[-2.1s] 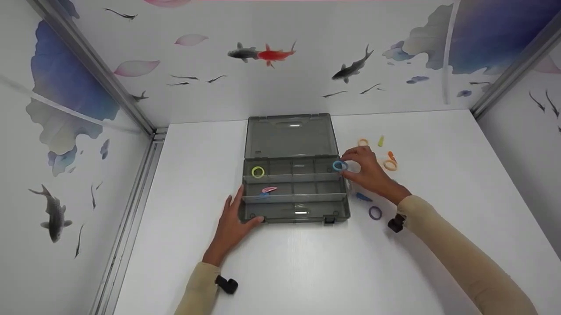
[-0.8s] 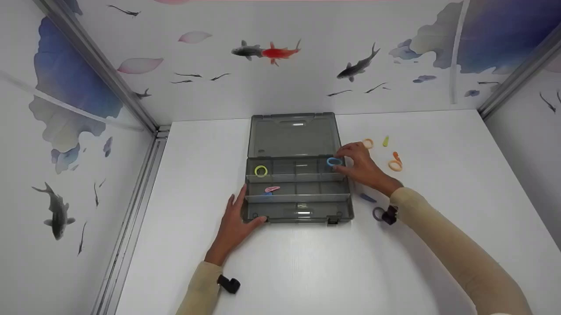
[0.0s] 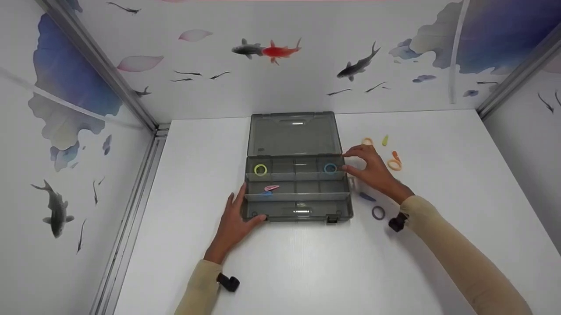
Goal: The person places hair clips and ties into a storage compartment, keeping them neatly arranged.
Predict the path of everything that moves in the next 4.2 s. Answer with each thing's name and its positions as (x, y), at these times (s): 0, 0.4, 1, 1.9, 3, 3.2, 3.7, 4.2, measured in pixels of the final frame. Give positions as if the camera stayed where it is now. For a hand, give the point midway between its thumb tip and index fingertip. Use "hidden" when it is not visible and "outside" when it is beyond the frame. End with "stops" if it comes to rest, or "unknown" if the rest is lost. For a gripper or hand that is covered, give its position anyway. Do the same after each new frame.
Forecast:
dark blue hair clip: (367, 196) (367, 196) (367, 196) (367, 196) (367, 195) (365, 192) (359, 184) (339, 181)
right hand: (346, 164) (362, 169) (367, 193) (365, 196) (364, 196) (364, 193) (356, 183) (336, 182)

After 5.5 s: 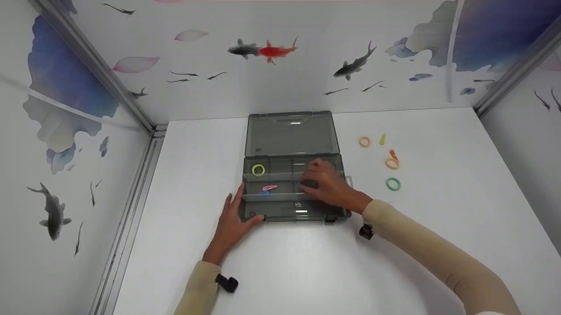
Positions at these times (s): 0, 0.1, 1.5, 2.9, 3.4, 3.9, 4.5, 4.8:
dark blue hair clip: (308, 184) (307, 184) (286, 191) stops
right hand: (305, 186) (304, 187) (338, 189) (372, 212) (377, 214) stops

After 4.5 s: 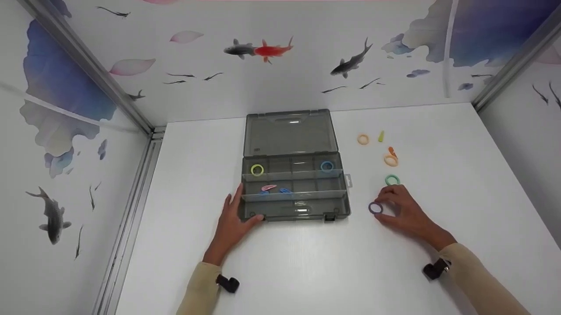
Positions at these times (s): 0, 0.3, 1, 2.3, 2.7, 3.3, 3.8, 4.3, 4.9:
dark purple hair tie: (375, 207) (375, 205) (366, 183) (328, 164) (320, 162) (313, 159) (311, 168) stops
right hand: (378, 210) (377, 207) (369, 187) (332, 168) (324, 166) (318, 163) (315, 164) (330, 161) (365, 164)

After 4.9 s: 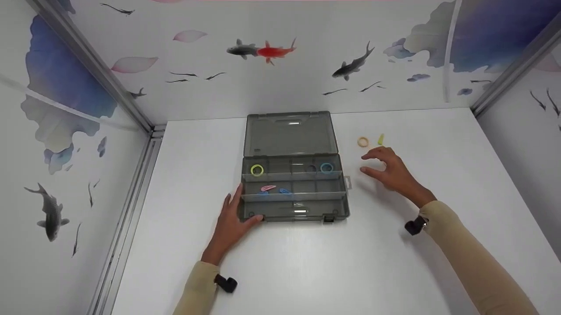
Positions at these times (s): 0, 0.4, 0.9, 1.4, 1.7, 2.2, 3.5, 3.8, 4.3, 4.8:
mint green hair tie: (392, 183) (392, 183) (392, 183) (392, 183) (392, 183) (392, 184) (364, 170) (351, 167) (333, 161) (319, 163)
right hand: (364, 166) (381, 172) (397, 182) (398, 186) (396, 186) (395, 187) (368, 173) (354, 170) (336, 165) (322, 167)

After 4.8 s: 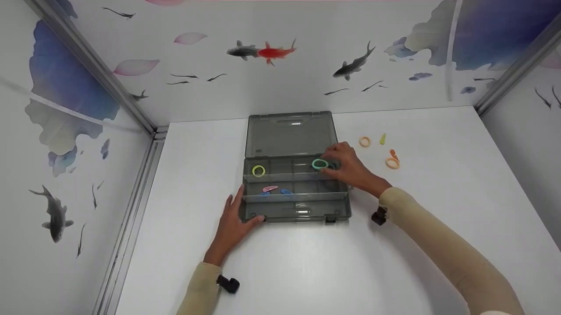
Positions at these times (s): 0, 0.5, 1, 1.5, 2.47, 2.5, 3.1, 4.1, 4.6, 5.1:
mint green hair tie: (320, 164) (313, 164) (304, 163) (301, 163) (301, 170) stops
right hand: (324, 168) (316, 168) (309, 167) (306, 166) (329, 162) (330, 162) (362, 160) (396, 166) stops

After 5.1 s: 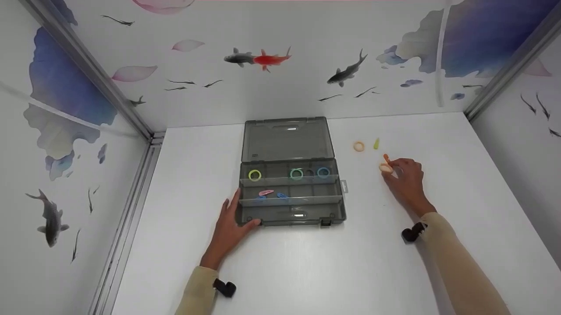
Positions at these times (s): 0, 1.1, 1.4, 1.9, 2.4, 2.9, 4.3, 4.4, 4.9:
pale orange hair tie: (386, 168) (369, 165) (357, 166) (341, 168) (323, 167) (311, 167) (284, 169) stops
right hand: (388, 170) (372, 167) (361, 169) (343, 170) (326, 170) (315, 170) (288, 172) stops

